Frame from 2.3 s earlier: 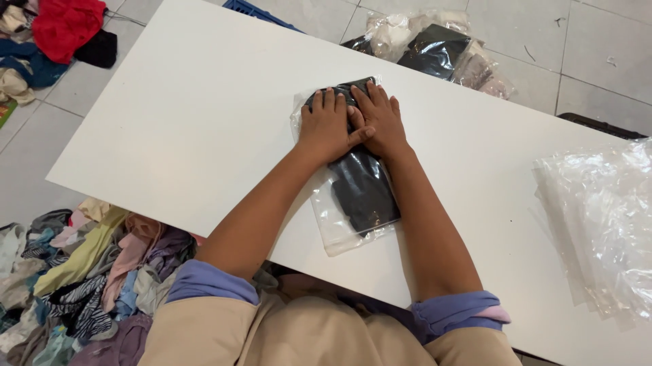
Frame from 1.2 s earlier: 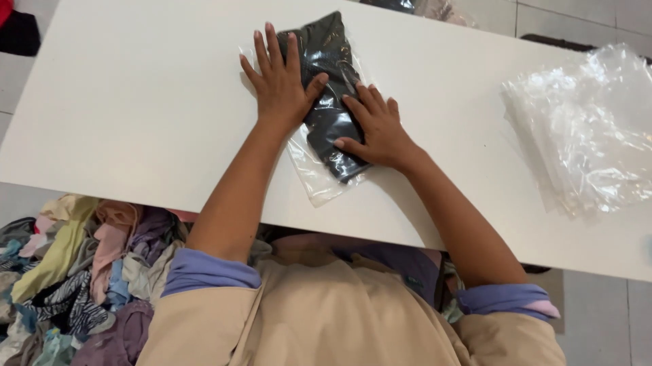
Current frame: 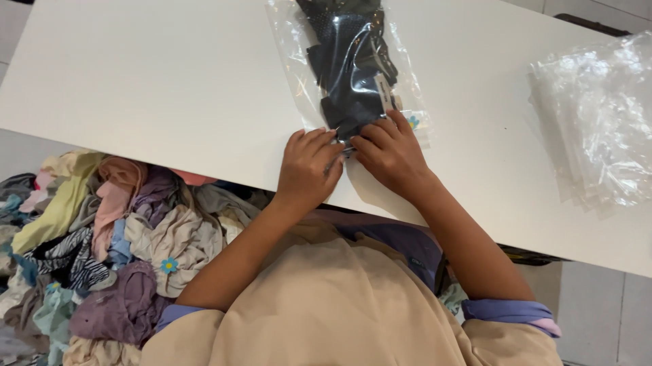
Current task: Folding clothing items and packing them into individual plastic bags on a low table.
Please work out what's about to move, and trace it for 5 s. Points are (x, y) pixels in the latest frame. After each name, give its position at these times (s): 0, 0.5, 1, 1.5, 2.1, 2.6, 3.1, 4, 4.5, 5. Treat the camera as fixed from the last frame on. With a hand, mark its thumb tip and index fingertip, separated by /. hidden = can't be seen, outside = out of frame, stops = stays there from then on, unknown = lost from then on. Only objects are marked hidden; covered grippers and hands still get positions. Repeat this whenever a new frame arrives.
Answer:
clear plastic bag with black garment: (348, 69) (344, 64) (345, 63) (346, 69) (347, 73) (356, 65) (353, 64) (343, 56) (342, 62) (352, 64)
right hand: (355, 148)/(353, 137) (350, 135)/(355, 134) (361, 163)/(356, 138) (318, 67)/(329, 19) (320, 69)/(328, 27) (296, 45)/(291, 19) (296, 32)/(298, 1) (333, 53)/(350, 12) (350, 55)/(369, 10) (357, 135)/(365, 90)

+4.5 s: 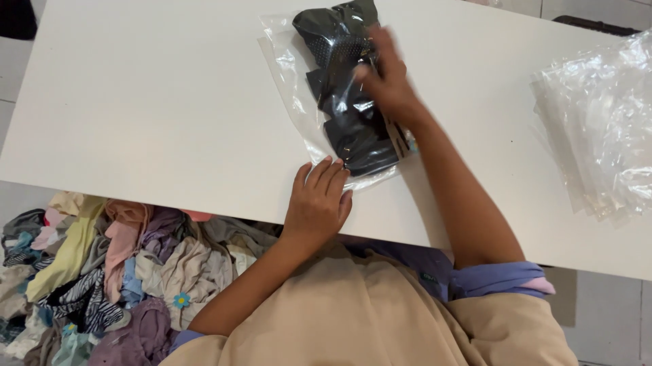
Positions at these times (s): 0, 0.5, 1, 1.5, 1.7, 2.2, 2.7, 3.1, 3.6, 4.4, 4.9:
clear plastic bag with black garment: (341, 91) (352, 94) (351, 106) (351, 99) (351, 97) (345, 103) stops
left hand: (347, 191)/(345, 171) (350, 192)/(345, 168) (344, 185)/(344, 170) (347, 192)/(348, 172) (347, 192)/(348, 172) (347, 190)/(355, 177) (345, 183)/(351, 179) (346, 167)/(350, 171) (353, 171)/(356, 173) (359, 184)/(360, 183) (359, 179)/(358, 176)
right hand: (350, 83)/(368, 35) (358, 164)/(366, 117) (354, 212)/(348, 194) (338, 208)/(345, 162) (339, 209)/(346, 160) (396, 204)/(395, 188) (395, 168)/(396, 162) (391, 174)/(395, 170) (398, 175)/(395, 173) (381, 172)/(387, 164) (383, 167)/(388, 162)

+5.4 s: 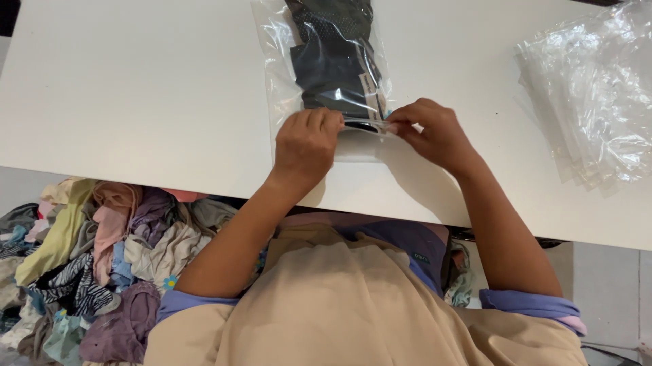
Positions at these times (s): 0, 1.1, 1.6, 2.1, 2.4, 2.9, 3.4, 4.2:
left hand: (344, 113)/(333, 122) (340, 121)/(327, 117) (328, 139)/(332, 139) (320, 130)/(321, 132) (325, 141)/(327, 141) (318, 139)/(317, 146) (327, 144)/(328, 151) (327, 132)/(332, 129)
right hand: (392, 127)/(389, 122) (395, 109)/(394, 106) (358, 120)/(363, 118) (351, 137)/(349, 128) (347, 126)/(352, 128) (351, 132)/(353, 132) (367, 144)/(362, 139) (403, 125)/(402, 123)

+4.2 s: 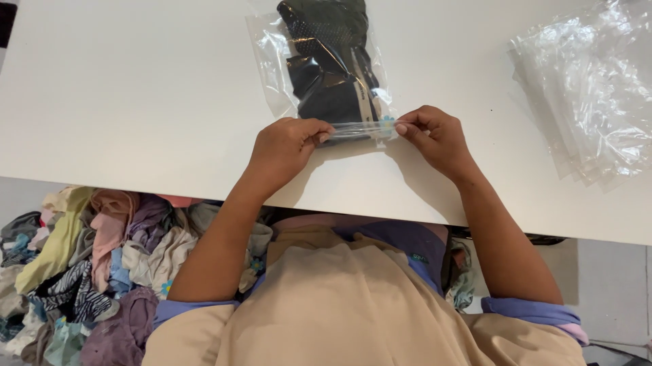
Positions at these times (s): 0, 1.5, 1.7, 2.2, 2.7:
left hand: (322, 135)/(327, 133) (376, 133)/(369, 137) stops

